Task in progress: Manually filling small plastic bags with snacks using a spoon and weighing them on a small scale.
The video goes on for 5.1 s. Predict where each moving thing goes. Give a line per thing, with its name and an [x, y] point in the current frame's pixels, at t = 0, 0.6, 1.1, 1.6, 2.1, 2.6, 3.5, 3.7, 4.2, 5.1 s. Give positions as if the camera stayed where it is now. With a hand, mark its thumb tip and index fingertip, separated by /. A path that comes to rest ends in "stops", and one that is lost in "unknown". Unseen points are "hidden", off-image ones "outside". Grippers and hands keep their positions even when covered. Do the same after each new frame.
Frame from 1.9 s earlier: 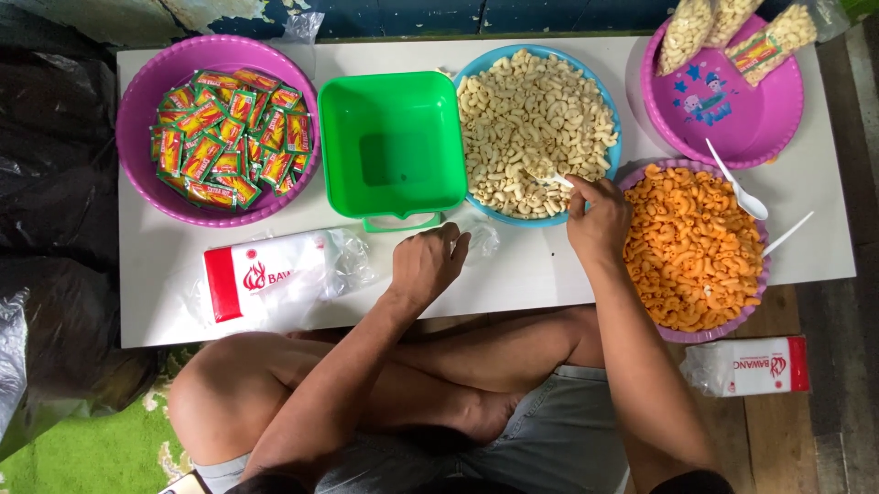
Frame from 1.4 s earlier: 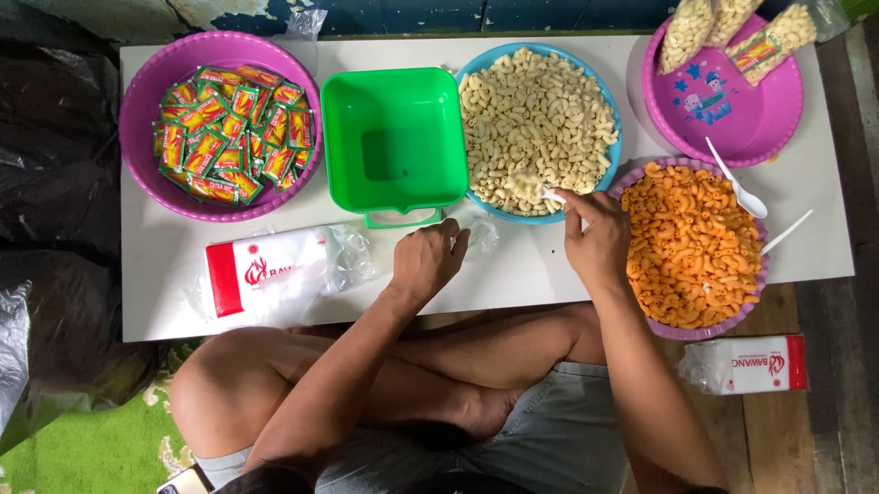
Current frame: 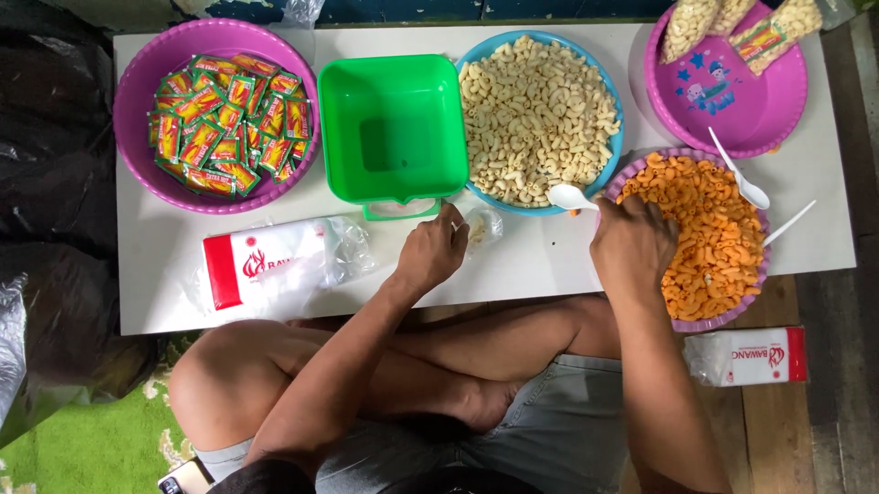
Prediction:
white plastic spoon: [582, 203] [550, 183] [557, 183] [505, 230] [497, 236] [555, 208] [554, 184] [554, 184] [518, 232] [492, 236]
left hand: [459, 232]/[455, 226] [460, 232]/[457, 228] [464, 234]/[459, 225] [464, 233]/[461, 226] [456, 236]/[459, 215] [466, 232]/[461, 220] [467, 233]/[465, 210] [467, 232]/[462, 210] [464, 233]/[459, 213] [462, 225]/[458, 220]
right hand: [611, 210]/[598, 203] [566, 200]/[555, 186] [580, 197]/[567, 184] [528, 238]/[515, 231] [517, 241]/[510, 234] [579, 211]/[570, 209] [572, 195]/[560, 183] [576, 198]/[563, 185] [543, 236]/[527, 230] [512, 240]/[506, 242]

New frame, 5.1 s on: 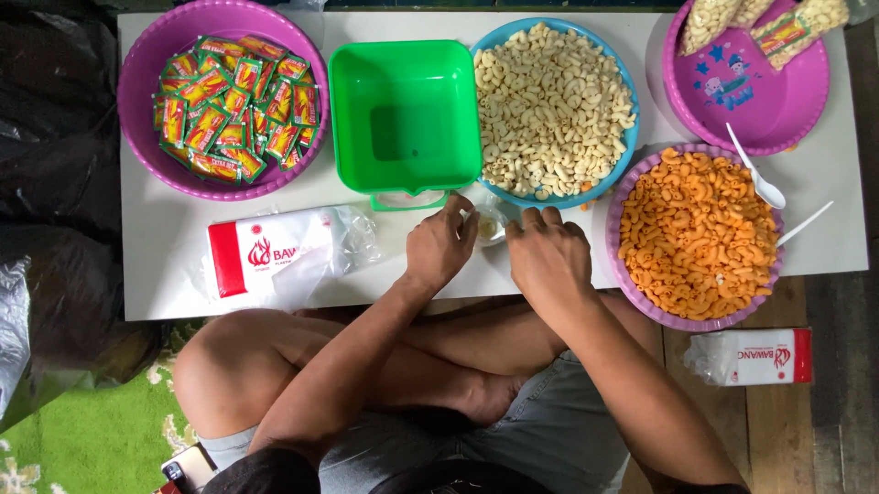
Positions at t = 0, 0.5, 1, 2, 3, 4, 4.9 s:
white plastic spoon: [501, 231] [503, 234] [501, 181] [601, 177] [568, 166] [506, 226] [584, 170]
right hand: [523, 236]/[516, 237] [534, 239]/[520, 242] [524, 189]/[515, 189] [625, 198]/[617, 178] [590, 182]/[577, 167] [541, 238]/[519, 234] [565, 203]/[564, 180]

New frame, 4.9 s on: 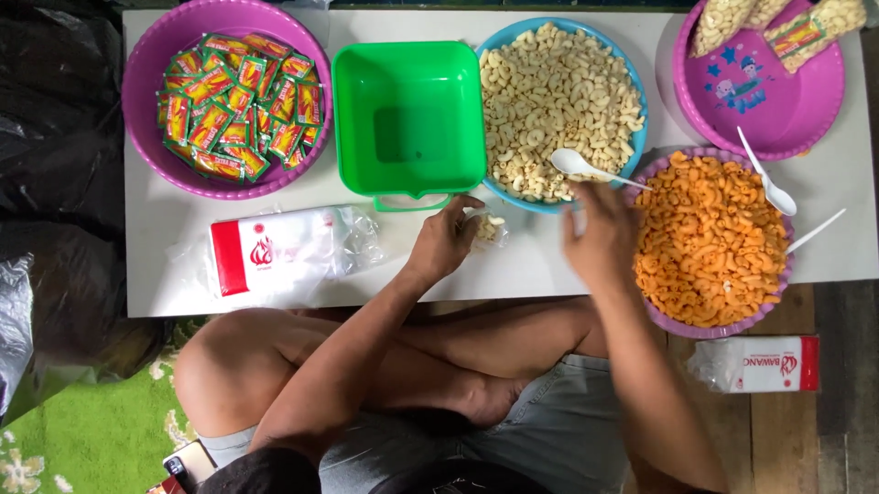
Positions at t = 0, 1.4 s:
small clear plastic bag: [489, 228] [446, 282]
left hand: [471, 223]/[479, 207] [419, 273]/[408, 276]
right hand: [570, 206]/[568, 182] [474, 275]/[492, 291]

